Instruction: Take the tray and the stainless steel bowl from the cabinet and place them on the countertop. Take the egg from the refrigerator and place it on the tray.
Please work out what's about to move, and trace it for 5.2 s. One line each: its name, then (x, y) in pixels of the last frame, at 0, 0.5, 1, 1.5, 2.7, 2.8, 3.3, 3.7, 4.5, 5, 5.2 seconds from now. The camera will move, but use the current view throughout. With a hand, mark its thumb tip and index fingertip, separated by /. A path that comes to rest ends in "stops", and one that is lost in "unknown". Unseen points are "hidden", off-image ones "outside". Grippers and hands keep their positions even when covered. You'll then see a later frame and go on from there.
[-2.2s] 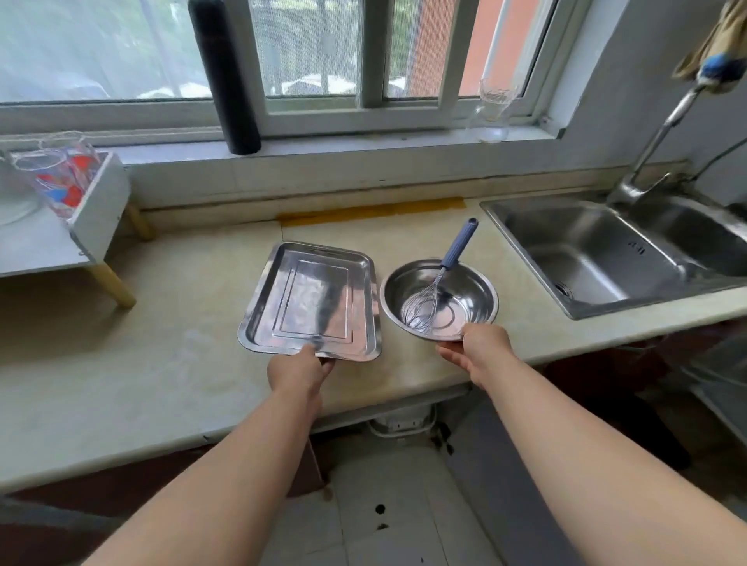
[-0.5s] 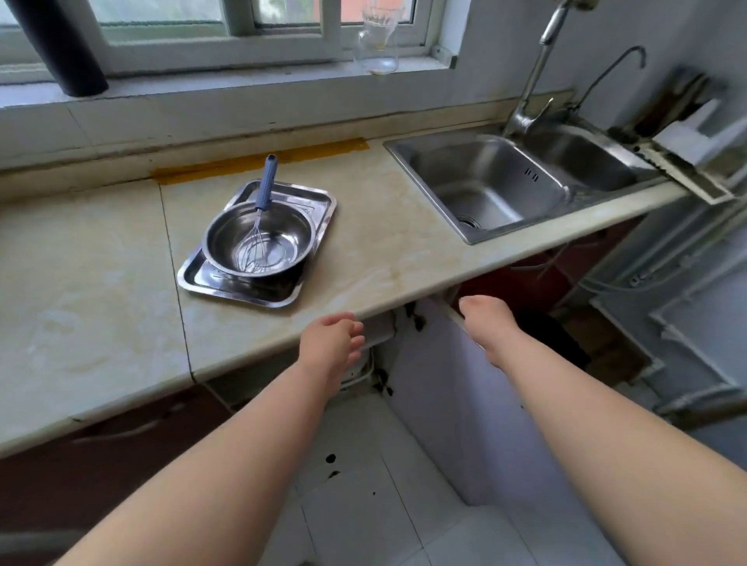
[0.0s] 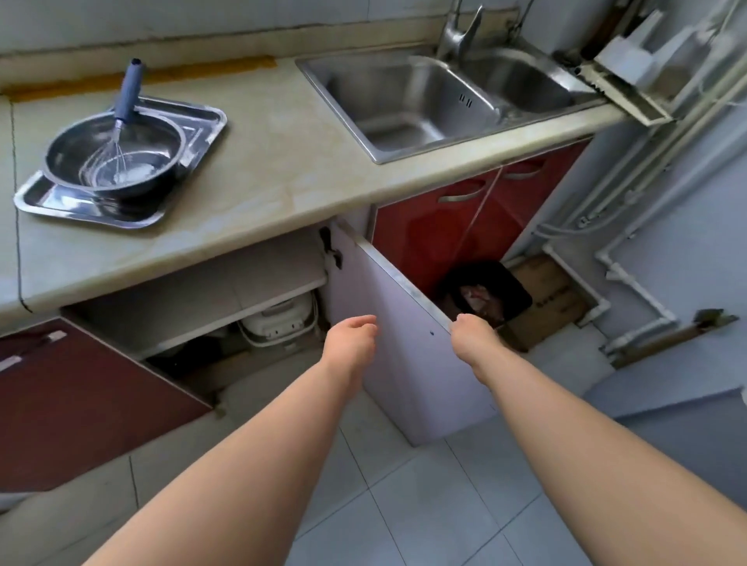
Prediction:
red cabinet door: (409, 344) (380, 360) (302, 348) (256, 340) (209, 305) (209, 305) (209, 305) (209, 305) hidden hidden hidden
left hand: (372, 330)/(377, 317) (361, 387)/(370, 372) (243, 431)/(244, 414) (142, 388)/(142, 388) unknown
right hand: (458, 325)/(458, 331) (422, 377)/(404, 375) (288, 387)/(281, 378) (212, 356)/(216, 350) (223, 287)/(234, 280) (262, 279)/(283, 279) (601, 278)/(621, 283) outside outside outside outside

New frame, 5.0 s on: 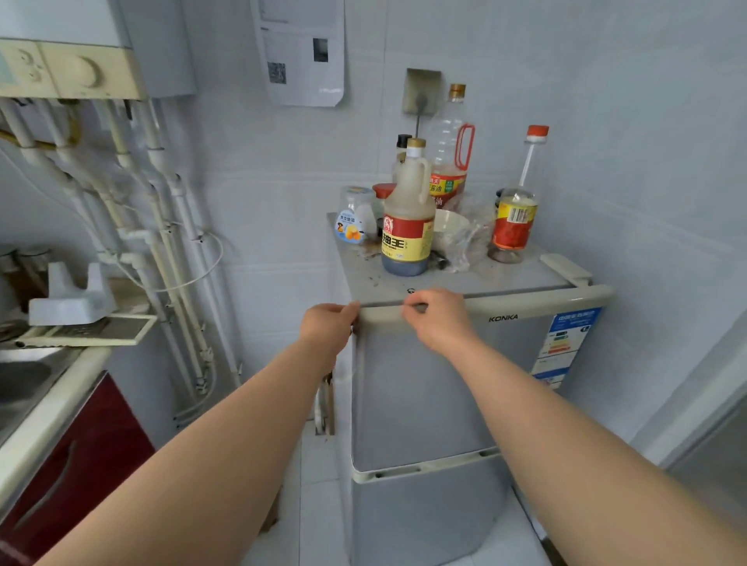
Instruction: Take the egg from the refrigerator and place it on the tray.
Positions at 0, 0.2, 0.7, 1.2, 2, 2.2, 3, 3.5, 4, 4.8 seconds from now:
grey upper refrigerator door: (461, 385) (462, 387) (463, 388) (506, 447) (673, 489) (693, 481) (734, 456) (627, 413) stops
left hand: (355, 300)/(357, 318) (360, 299)/(353, 316) (356, 299)/(354, 323) (469, 403)/(467, 409) outside outside (733, 424)/(713, 398) (486, 443)/(484, 438) (425, 422)/(416, 417) (415, 397)/(402, 391)
right hand: (403, 307)/(401, 306) (407, 302)/(403, 305) (406, 301)/(407, 313) (488, 387)/(493, 396) outside outside outside (586, 431)/(563, 403) (476, 407)/(470, 394) (423, 387)/(415, 375)

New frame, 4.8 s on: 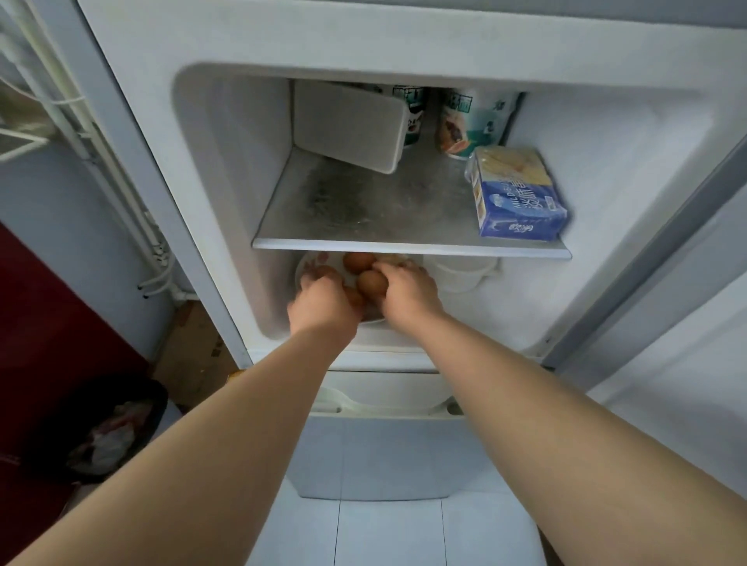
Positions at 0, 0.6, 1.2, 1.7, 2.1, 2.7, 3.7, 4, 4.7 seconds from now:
brown egg: (351, 299) (351, 297) (283, 358) outside hidden hidden hidden hidden hidden
brown egg: (372, 282) (375, 283) (336, 335) outside hidden hidden hidden hidden hidden
left hand: (357, 300)/(342, 288) (350, 294)/(339, 274) (304, 353)/(268, 329) outside unknown
right hand: (375, 287)/(371, 268) (378, 292)/(375, 270) (323, 340)/(339, 312) outside unknown

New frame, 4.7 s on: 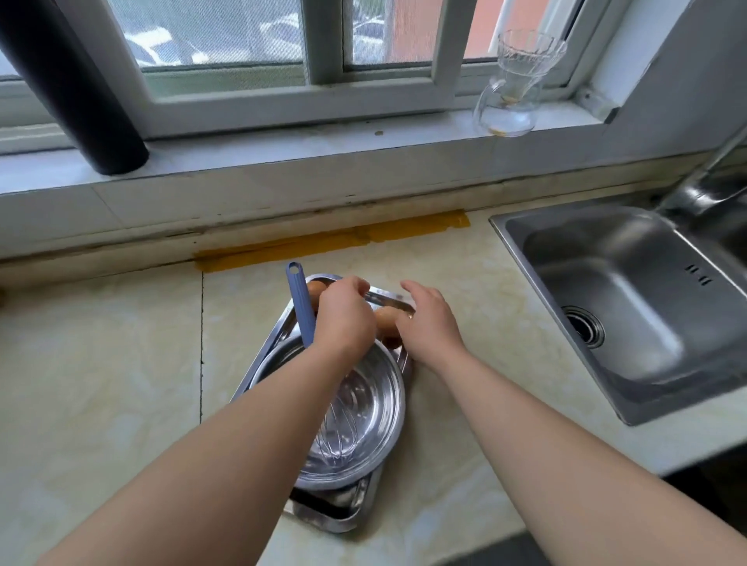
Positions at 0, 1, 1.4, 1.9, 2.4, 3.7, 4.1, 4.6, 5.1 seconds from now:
brown egg: (389, 322) (381, 340) stops
left hand: (358, 298)/(361, 279) outside outside unknown
right hand: (397, 307)/(401, 280) outside outside unknown

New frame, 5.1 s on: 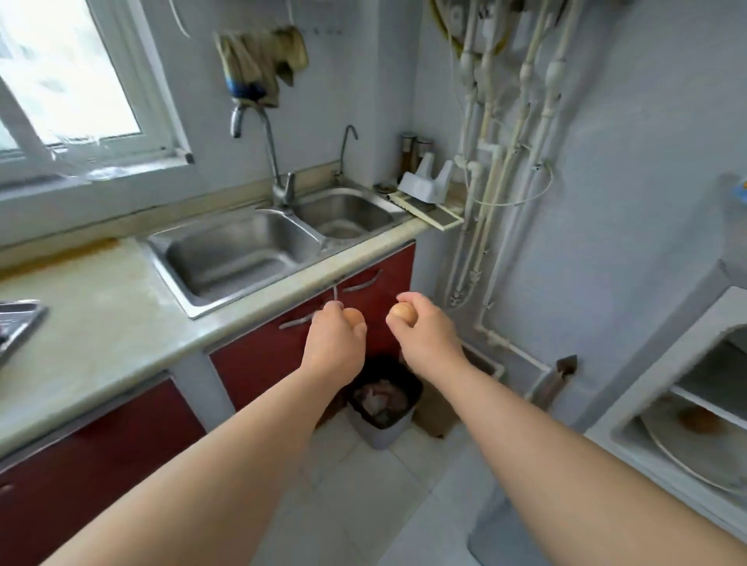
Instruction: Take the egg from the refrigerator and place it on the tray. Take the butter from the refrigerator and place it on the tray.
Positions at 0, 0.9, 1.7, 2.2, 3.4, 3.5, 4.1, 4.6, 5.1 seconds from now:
brown egg: (353, 319) outside outside outside outside outside hidden hidden hidden
brown egg: (403, 314) outside outside outside outside outside hidden hidden hidden
left hand: (356, 318)/(341, 303) outside outside outside (110, 236)/(129, 236) (148, 243)/(166, 244) (431, 372)/(445, 376) (642, 476)/(661, 475) (713, 477)/(714, 459)
right hand: (392, 309)/(395, 292) (11, 272)/(19, 265) outside/(5, 292) (4, 308)/(11, 300) (158, 251)/(170, 250) (196, 259)/(210, 258) (518, 425)/(522, 416) outside outside

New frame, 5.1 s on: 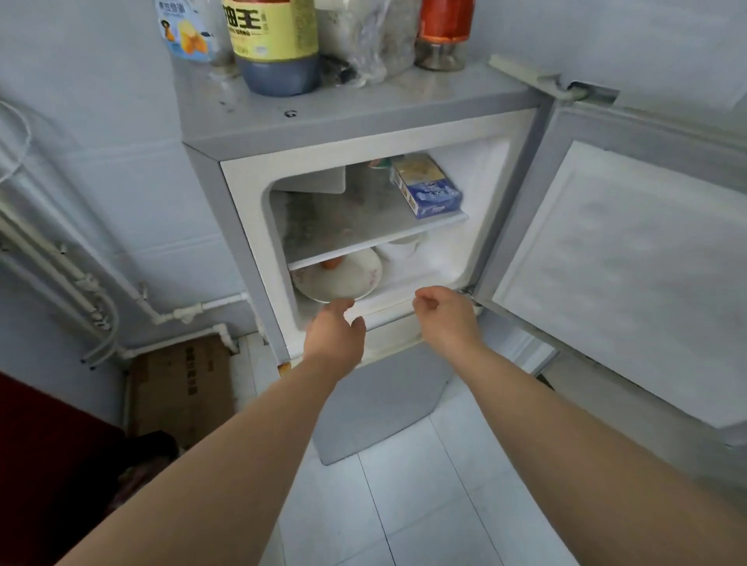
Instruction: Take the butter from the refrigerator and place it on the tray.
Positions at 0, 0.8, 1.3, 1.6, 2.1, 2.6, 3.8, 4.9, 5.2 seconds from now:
grey upper refrigerator door: (636, 274) (636, 274) (636, 274) (636, 274) (636, 274) (636, 274) (636, 274) outside outside
brown egg: (331, 261) (330, 253) (350, 264) (371, 270) (399, 226) (372, 210) (428, 244) outside outside
blue and yellow butter box: (425, 186) (425, 186) (425, 186) (425, 186) (423, 185) (413, 185) (488, 216) outside outside
left hand: (355, 311)/(348, 294) (340, 261)/(326, 245) (353, 259)/(341, 253) (376, 270)/(363, 274) (410, 225)/(394, 225) (382, 206)/(365, 205) (454, 239)/(423, 240) outside outside
right hand: (418, 297)/(416, 291) (392, 260)/(391, 253) (397, 261)/(396, 255) (415, 261)/(410, 258) (426, 203)/(447, 184) (406, 203)/(432, 179) (527, 260)/(558, 229) outside outside

